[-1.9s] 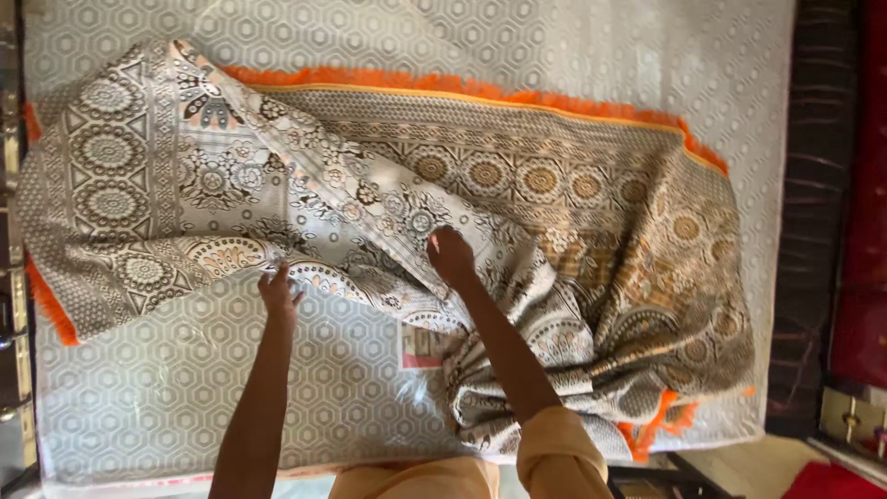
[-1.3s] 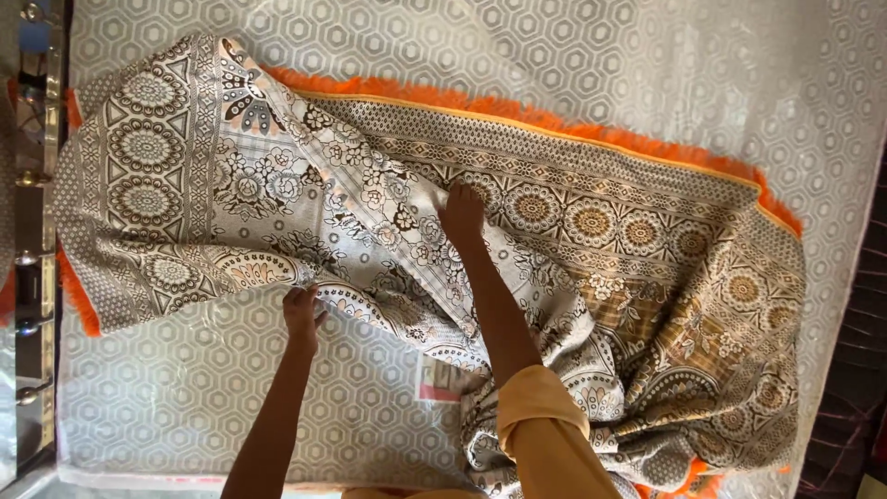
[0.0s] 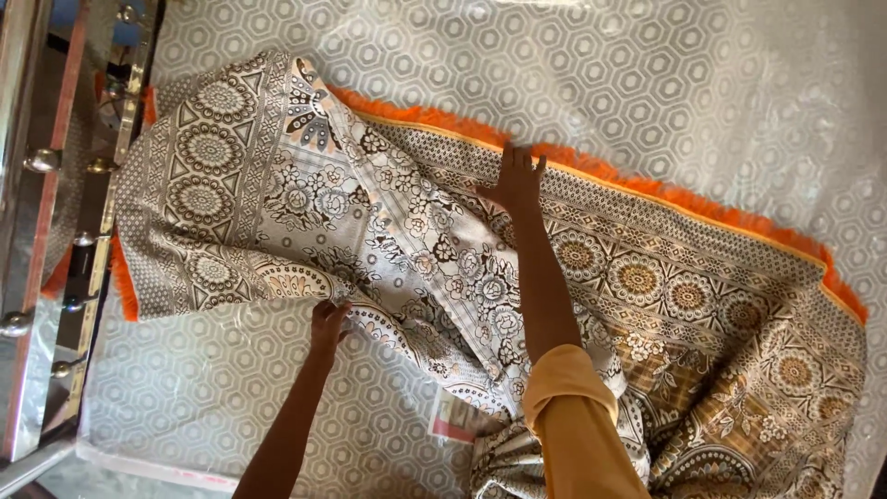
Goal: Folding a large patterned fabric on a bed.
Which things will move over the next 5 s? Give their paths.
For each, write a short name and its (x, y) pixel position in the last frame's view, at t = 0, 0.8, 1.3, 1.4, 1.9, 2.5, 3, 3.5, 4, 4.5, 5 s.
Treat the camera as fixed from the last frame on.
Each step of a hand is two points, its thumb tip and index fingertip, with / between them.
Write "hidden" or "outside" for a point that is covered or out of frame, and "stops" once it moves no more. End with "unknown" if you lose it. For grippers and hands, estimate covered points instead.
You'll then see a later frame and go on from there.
patterned bedsheet with orange fringe: (464, 270) (506, 250) (593, 245) (589, 258) (595, 298) (568, 324) (550, 346) (538, 334) (491, 306) (424, 273) (341, 262)
left hand: (348, 306)/(331, 299) (347, 280)/(338, 273) (355, 293)/(339, 278) (363, 298)/(347, 281) (445, 387)/(442, 376) (443, 396)/(429, 398) (433, 411)/(434, 400) (374, 376)/(378, 370) (295, 326)/(287, 325) (151, 281)/(134, 275) (10, 293)/outside
right hand: (472, 191)/(509, 140) (549, 140)/(562, 139) (727, 163)/(740, 155) (712, 183)/(726, 179) (593, 353)/(629, 340) (516, 427)/(532, 416) (482, 462)/(503, 442) (435, 452)/(459, 435) (429, 461)/(455, 436) (423, 441)/(448, 417) (379, 458)/(398, 430)

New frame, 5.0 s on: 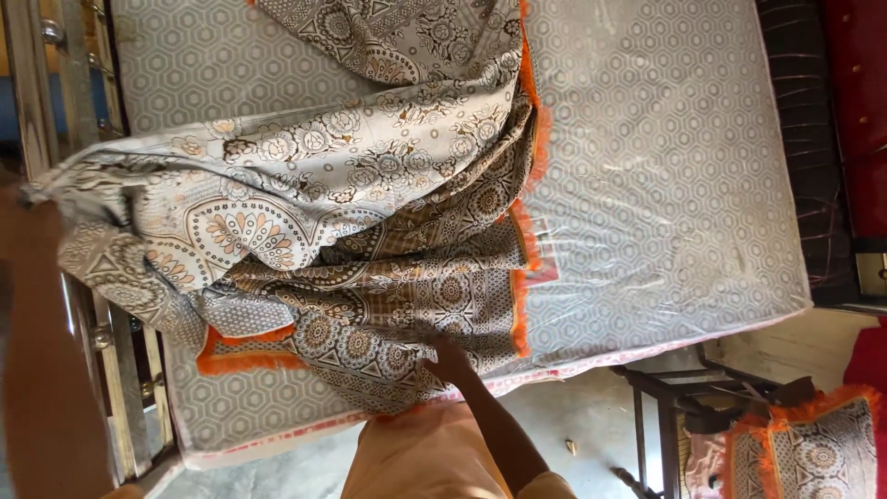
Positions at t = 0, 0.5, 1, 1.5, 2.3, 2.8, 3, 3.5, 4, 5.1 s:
patterned bedsheet with orange fringe: (333, 208) (362, 212) (364, 198) (376, 197) (342, 205) (347, 188) (348, 192) (358, 206) (358, 190) (377, 205)
left hand: (73, 200)/(18, 181) (246, 242)/(208, 216) (355, 286)/(340, 264) (416, 268)/(401, 247) (433, 246)/(418, 225) (430, 258)/(410, 239) (435, 270)/(416, 250) (448, 281)/(432, 258) (500, 249)/(485, 230) (499, 253)/(501, 238)
right hand: (421, 361)/(430, 334) (445, 339)/(449, 335) (468, 305)/(475, 292) (518, 219)/(518, 221) (494, 145)/(495, 159) (522, 155)/(518, 170) (525, 180)/(522, 197) (525, 234)/(519, 247) (502, 244)/(498, 253) (513, 181)/(496, 203)

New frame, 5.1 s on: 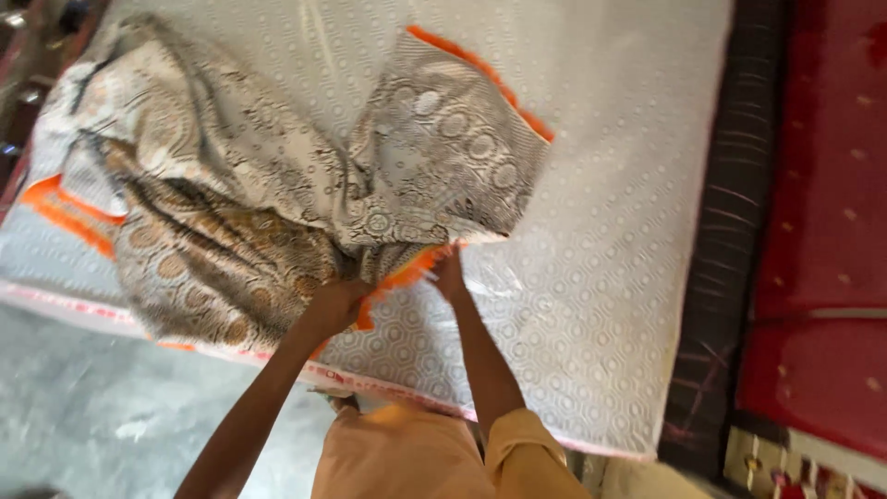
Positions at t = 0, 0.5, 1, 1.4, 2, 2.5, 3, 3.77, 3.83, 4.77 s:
patterned bedsheet with orange fringe: (298, 201) (303, 205) (254, 209) (229, 217) (216, 220) (215, 220) (215, 208) (228, 212) (224, 212) (273, 240)
left hand: (362, 300)/(373, 286) (340, 309)/(356, 288) (350, 265)/(356, 258) (346, 254)/(353, 244) (416, 245)/(423, 202) (410, 217)/(412, 204) (368, 125)/(366, 114) (363, 134)/(360, 127) (360, 132)/(355, 126) (383, 254)/(389, 219)
right hand: (460, 241)/(438, 254) (465, 196)/(454, 194) (481, 182)/(481, 176) (521, 205)/(526, 198) (435, 247)/(447, 231) (443, 245)/(438, 237) (563, 317)/(517, 305) (450, 242)/(436, 235) (453, 227)/(450, 222) (537, 283)/(558, 297)

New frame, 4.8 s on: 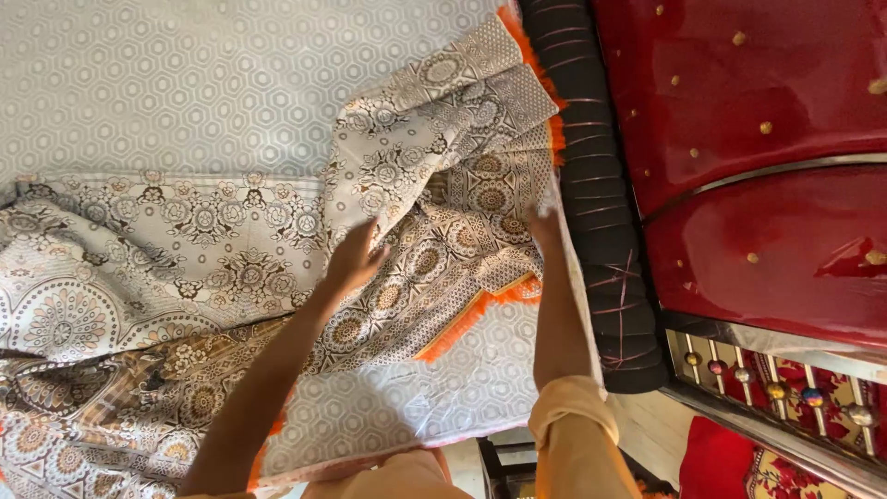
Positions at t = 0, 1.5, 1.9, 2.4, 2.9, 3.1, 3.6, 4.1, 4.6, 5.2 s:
patterned bedsheet with orange fringe: (263, 291) (327, 283) (348, 279) (370, 290) (354, 302) (338, 305) (281, 295) (284, 284) (261, 276) (237, 272)
left hand: (388, 250)/(375, 214) (392, 324)/(386, 315) (393, 352)/(408, 336) (426, 388)/(445, 376) (409, 391)/(423, 364) (383, 388)/(394, 363) (270, 370)/(266, 339) (259, 392)/(238, 374) (218, 395)/(214, 391) (83, 476)/(62, 464)
right hand: (530, 202)/(551, 203) (577, 273)/(586, 261) (656, 261)/(654, 254) (672, 301)/(712, 288) (556, 317)/(576, 299) (489, 331)/(510, 308) (390, 341)/(402, 315) (357, 358)/(376, 333) (340, 371)/(360, 345) (301, 357)/(315, 349)

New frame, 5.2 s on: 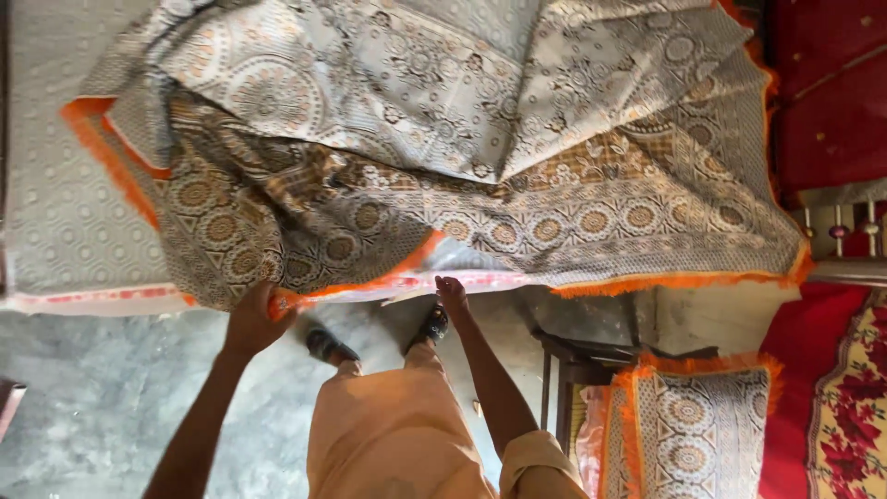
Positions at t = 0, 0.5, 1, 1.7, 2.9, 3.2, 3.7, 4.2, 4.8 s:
patterned bedsheet with orange fringe: (437, 166) (402, 151) (358, 143) (363, 120) (281, 62) (267, 55) (284, 80) (298, 94) (276, 99)
left hand: (291, 305)/(275, 290) (127, 292)/(134, 276) (5, 239)/outside outside/(4, 147) (78, 171)/(120, 181) (114, 180)/(156, 181) (160, 190)/(192, 179) (186, 168)/(215, 169) (188, 140)/(198, 150)
right hand: (437, 276)/(442, 276) (413, 233)/(408, 237) (417, 237)/(419, 242) (410, 268)/(422, 272) (245, 212)/(228, 183) (115, 201)/(186, 186) (147, 197)/(172, 194) (144, 219)/(149, 209) (95, 242)/(117, 213)

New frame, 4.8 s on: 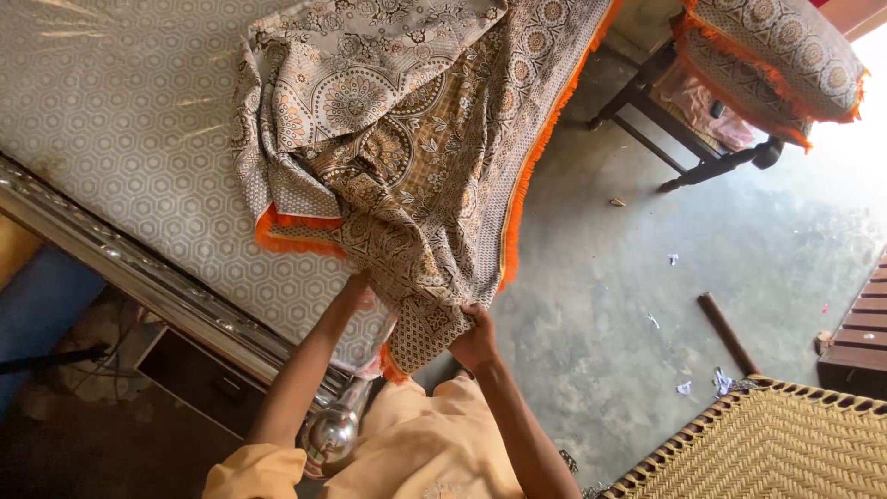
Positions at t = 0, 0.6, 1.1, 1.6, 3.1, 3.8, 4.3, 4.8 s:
patterned bedsheet with orange fringe: (409, 146) (398, 141) (391, 144) (385, 160) (373, 155) (386, 91) stops
left hand: (375, 257)/(381, 261) (314, 234)/(328, 220) (291, 215)/(311, 211) (179, 241)/(178, 238) (261, 263)/(250, 252) (292, 243)/(244, 204) (317, 240)/(271, 205) (262, 210)/(217, 183)
right hand: (466, 307)/(443, 291) (467, 305)/(443, 288) (477, 314)/(452, 296) (432, 352)/(419, 351) (442, 301)/(459, 285) (500, 239)/(508, 211) (490, 208)/(497, 176) (444, 176)/(450, 150)

